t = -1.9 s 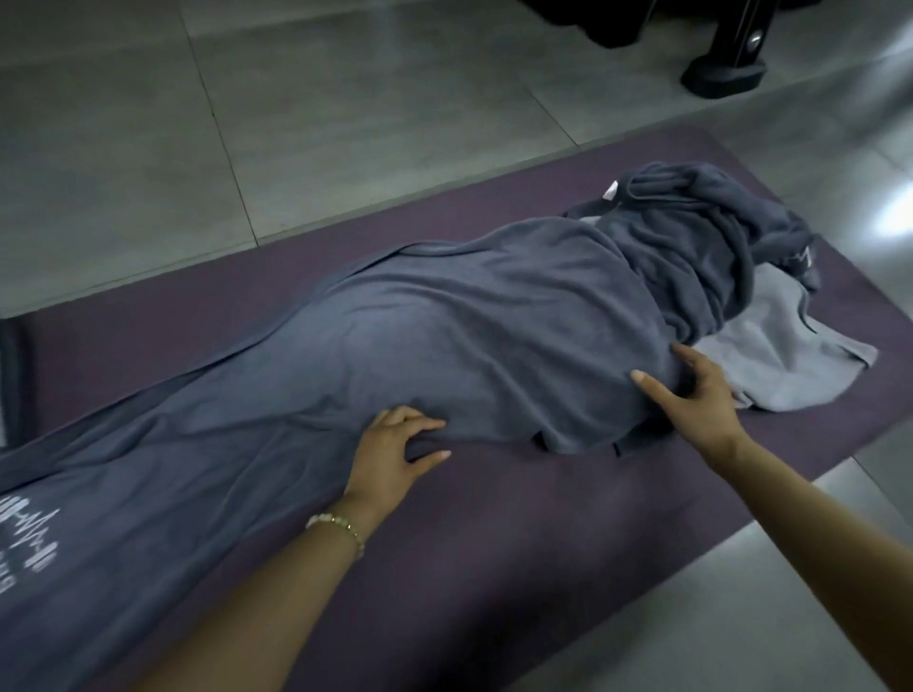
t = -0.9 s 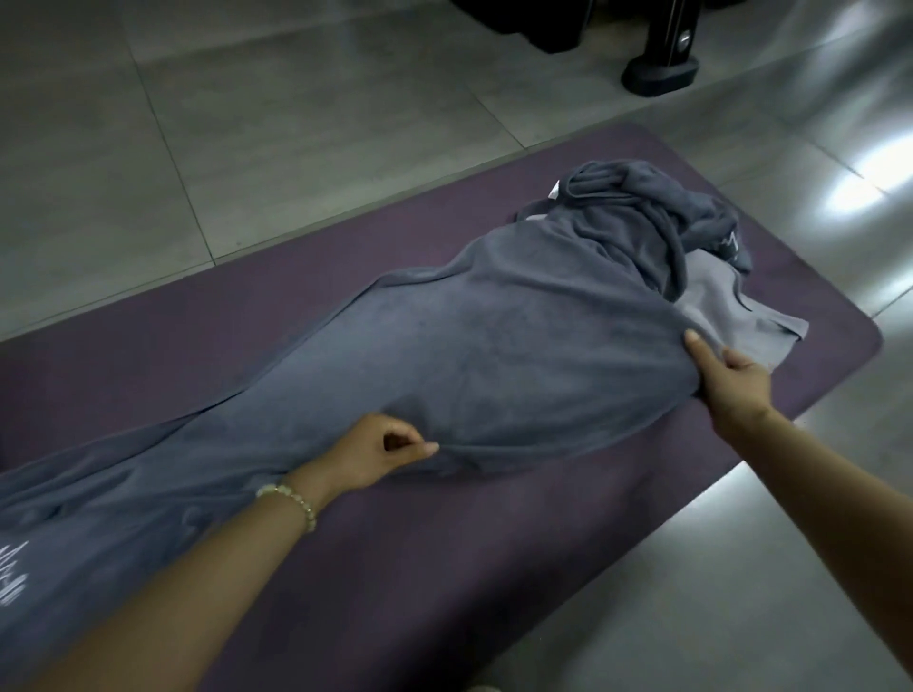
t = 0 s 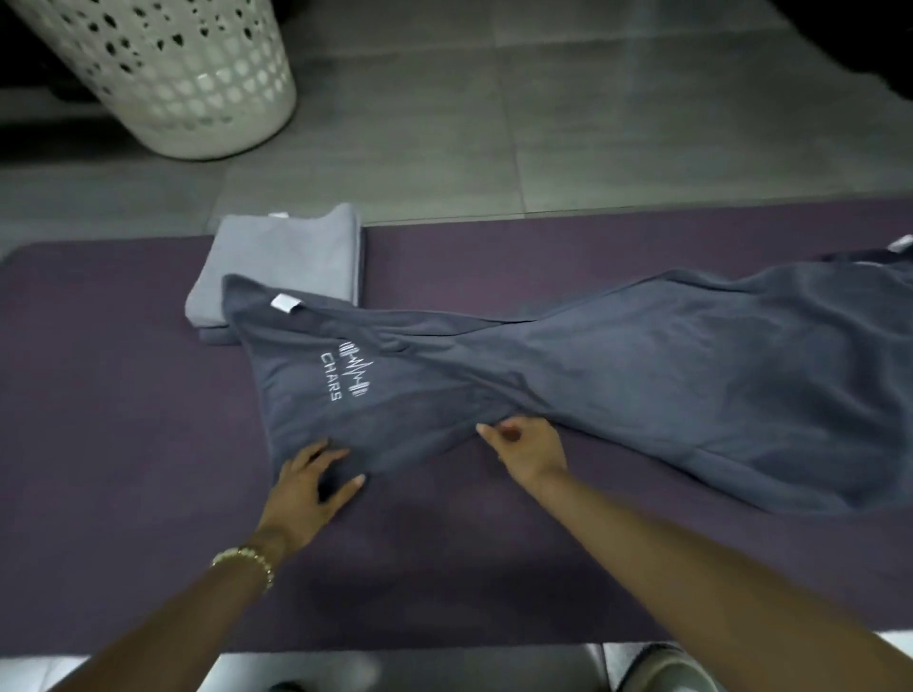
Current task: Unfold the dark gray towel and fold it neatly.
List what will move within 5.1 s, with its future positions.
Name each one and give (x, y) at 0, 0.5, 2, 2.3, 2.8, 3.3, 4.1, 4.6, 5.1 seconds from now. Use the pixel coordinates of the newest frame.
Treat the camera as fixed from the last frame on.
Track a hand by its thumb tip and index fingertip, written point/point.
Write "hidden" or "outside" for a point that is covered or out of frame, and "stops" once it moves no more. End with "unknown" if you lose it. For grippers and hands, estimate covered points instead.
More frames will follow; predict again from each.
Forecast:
dark gray towel with white logo: (585, 371) (530, 373) (475, 454) (472, 438) (452, 392) (482, 390) (482, 390) (518, 377) (519, 383)
left hand: (360, 482)/(348, 449) (322, 462)/(313, 476) (227, 412)/(203, 384) (277, 366)/(264, 310) (256, 285)/(247, 297) (308, 314)/(283, 285) (657, 449)/(638, 414) (681, 470)/(657, 445) (662, 457)/(647, 445)
right hand: (476, 429)/(490, 448) (444, 441)/(457, 454) (382, 382)/(394, 379) (384, 364)/(391, 344) (368, 261)/(376, 271) (407, 278)/(414, 258) (885, 460)/outside (904, 448)/(911, 464) (909, 414)/(898, 431)

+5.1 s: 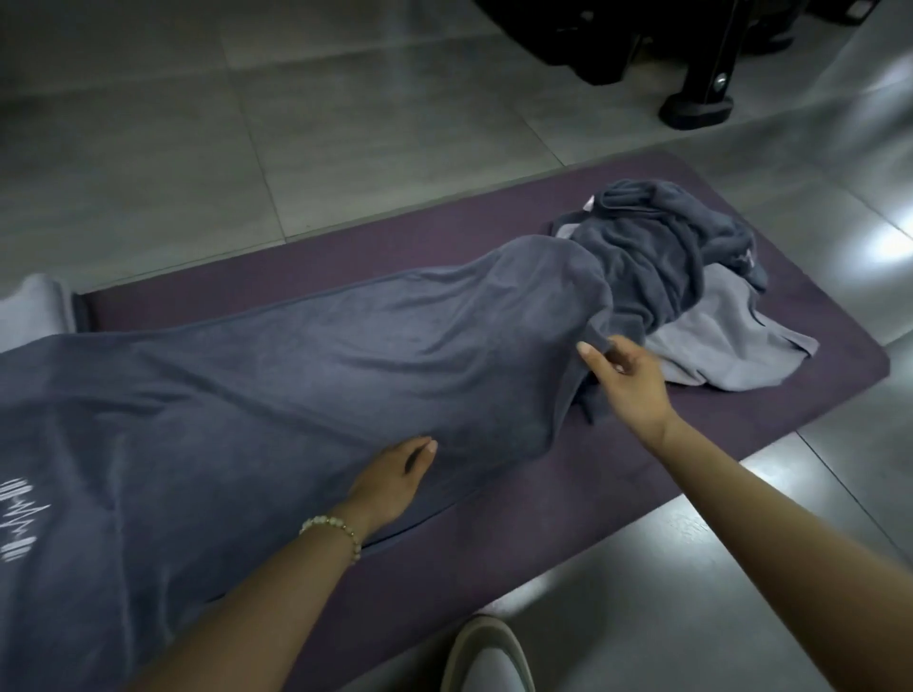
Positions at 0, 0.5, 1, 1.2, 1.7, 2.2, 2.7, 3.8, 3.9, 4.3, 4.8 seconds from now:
dark gray towel with white logo: (300, 414) (221, 452) (244, 439) (260, 437) (246, 434) (264, 453) (253, 456) (254, 452) (240, 465) (254, 467) (268, 465)
left hand: (432, 443)/(430, 433) (127, 483)/(182, 478) outside outside outside outside/(34, 556) outside (26, 585)/(17, 634) (24, 569)/(28, 606) (18, 496)/(18, 489) outside/(0, 434)
right hand: (582, 346)/(582, 362) (167, 469)/(176, 479) outside/(5, 617) outside outside outside outside (95, 501)/(105, 481) (133, 469)/(127, 440) (145, 445)/(168, 410) (28, 407)/(32, 413)

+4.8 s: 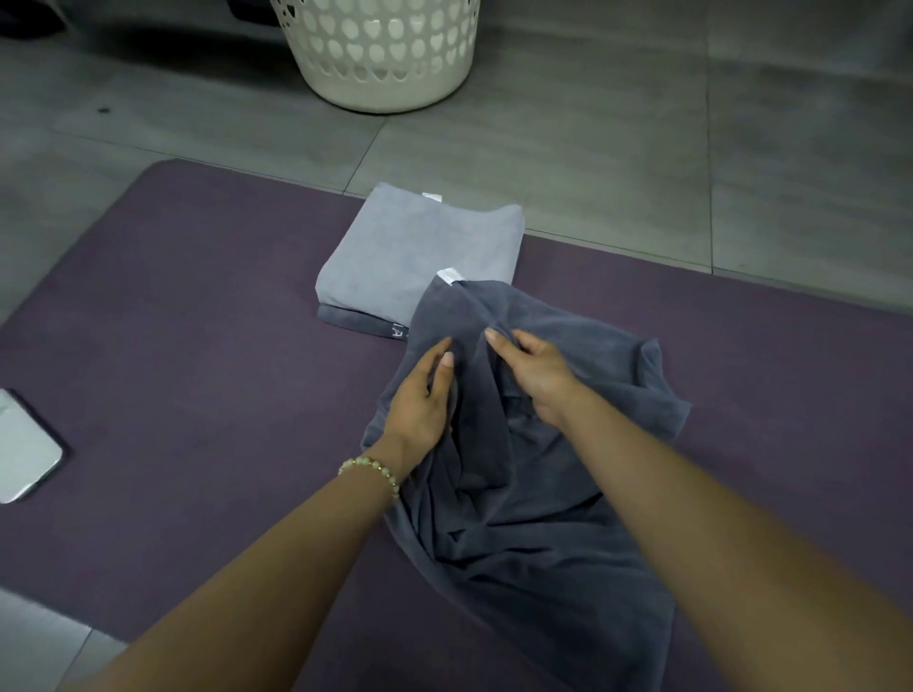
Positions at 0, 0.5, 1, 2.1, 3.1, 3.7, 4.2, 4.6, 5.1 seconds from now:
dark gray towel with white logo: (528, 457) (529, 469) (563, 527) hidden hidden hidden hidden (876, 638) (712, 500)
left hand: (447, 355)/(447, 337) (468, 335)/(499, 331) (560, 393)/(554, 377) unknown
right hand: (485, 332)/(481, 337) (495, 339)/(478, 342) (620, 382)/(573, 373) unknown

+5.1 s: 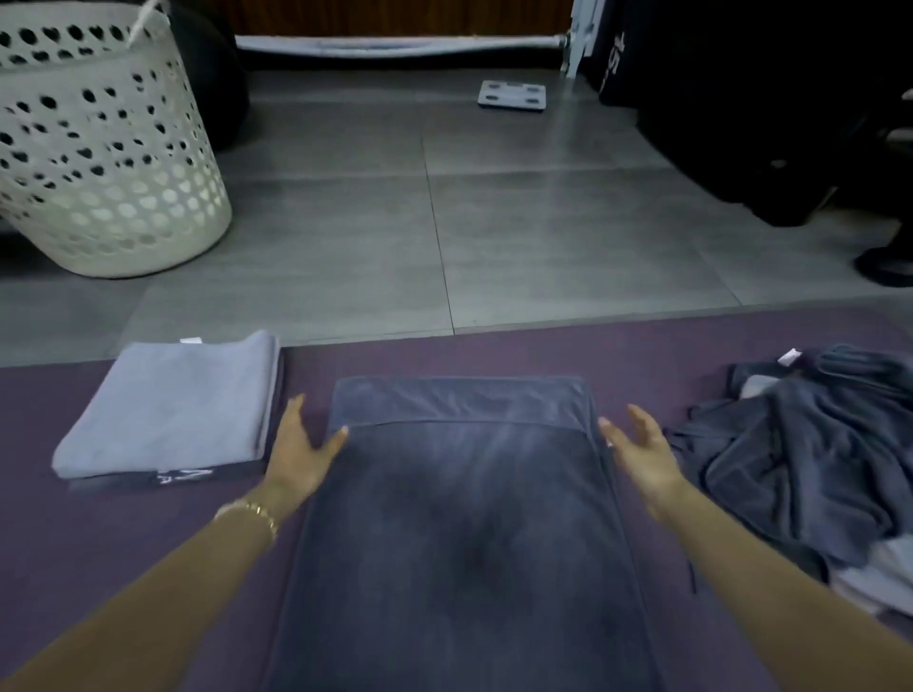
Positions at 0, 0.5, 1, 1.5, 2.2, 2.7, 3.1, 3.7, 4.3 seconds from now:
dark gray towel with white logo: (468, 528) (466, 582) (466, 584) (463, 521) (466, 481) (470, 499) (451, 655) (448, 668) (451, 615)
left hand: (344, 434)/(301, 402) (332, 613)/(319, 624) (306, 653)/(300, 678) (279, 545)/(301, 548) (352, 465)/(332, 475) (347, 455)/(352, 421) (284, 658)/(281, 564) (285, 592)/(292, 591) (303, 505)/(296, 507)
right hand: (601, 422)/(624, 404) (620, 610)/(639, 601) (639, 653)/(641, 688) (657, 561)/(643, 552) (577, 463)/(593, 474) (584, 466)/(580, 458) (611, 640)/(614, 586) (616, 590)/(610, 580) (582, 494)/(589, 504)

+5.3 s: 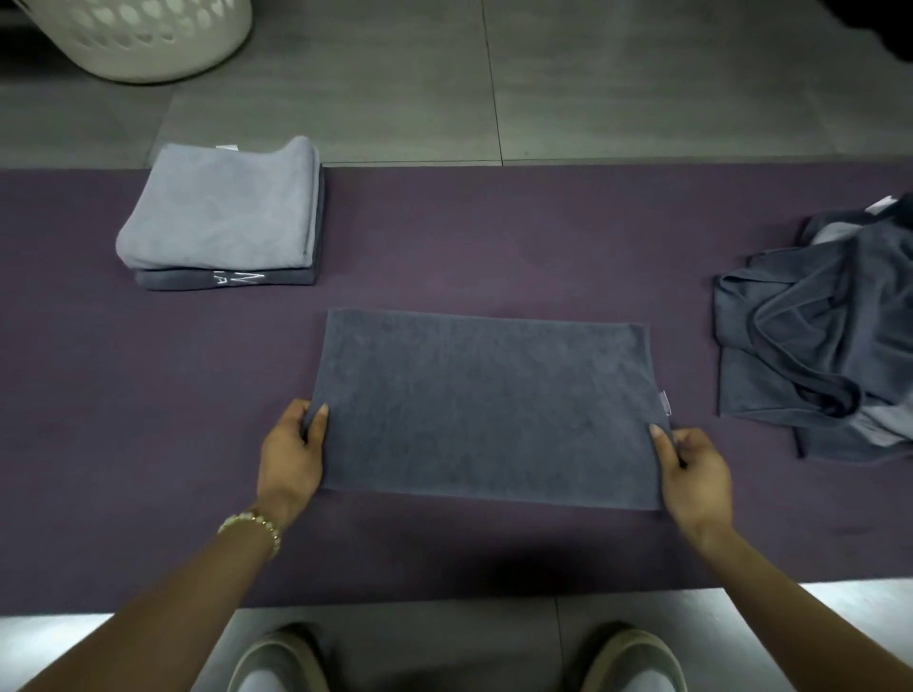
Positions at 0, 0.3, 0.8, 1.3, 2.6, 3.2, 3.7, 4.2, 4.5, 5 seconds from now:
dark gray towel with white logo: (489, 410) (489, 412) (486, 412) (553, 409) (546, 428) (547, 428) (471, 345) (321, 374) (344, 412) (329, 357)
left hand: (322, 404)/(325, 419) (321, 411)/(313, 417) (364, 394)/(359, 385) (556, 375)/(572, 335) (578, 348)/(553, 313) (588, 375)/(580, 362) (519, 289)/(506, 269) (233, 349)/(209, 288) (242, 419)/(237, 446) (193, 367)/(226, 363)
right hand: (656, 425)/(662, 453) (659, 425)/(665, 444) (542, 431)/(551, 381) (631, 387)/(576, 405) (642, 412)/(650, 413) (669, 404)/(666, 417) (572, 356)/(522, 373) (397, 349)/(396, 343) (400, 395)/(415, 413) (338, 343)/(340, 334)

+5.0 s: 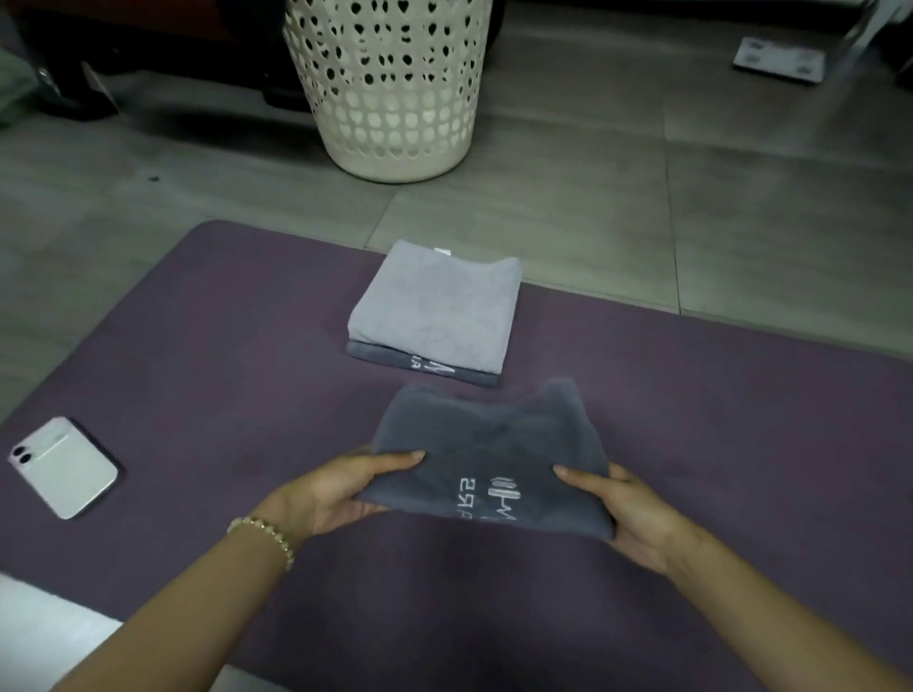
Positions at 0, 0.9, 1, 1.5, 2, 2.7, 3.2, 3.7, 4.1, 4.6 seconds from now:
dark gray towel with white logo: (489, 457) (446, 299) (444, 297) (429, 289) stops
dark gray towel with white logo: outside outside outside outside outside outside outside (894, 552) outside outside
left hand: (422, 459)/(430, 453) (390, 347)/(358, 306) (395, 342)/(359, 305) (578, 409)/(554, 370) (786, 542)/(762, 485) (885, 548)/(881, 566) (734, 451)/(720, 472) (633, 445)/(610, 439) (848, 534)/(824, 509) outside
right hand: (553, 473)/(542, 457) (482, 333)/(499, 324) (486, 333)/(502, 323) (721, 447)/(734, 403) outside outside (911, 537)/(910, 526) (796, 513)/(807, 513) (857, 472)/(832, 476) outside

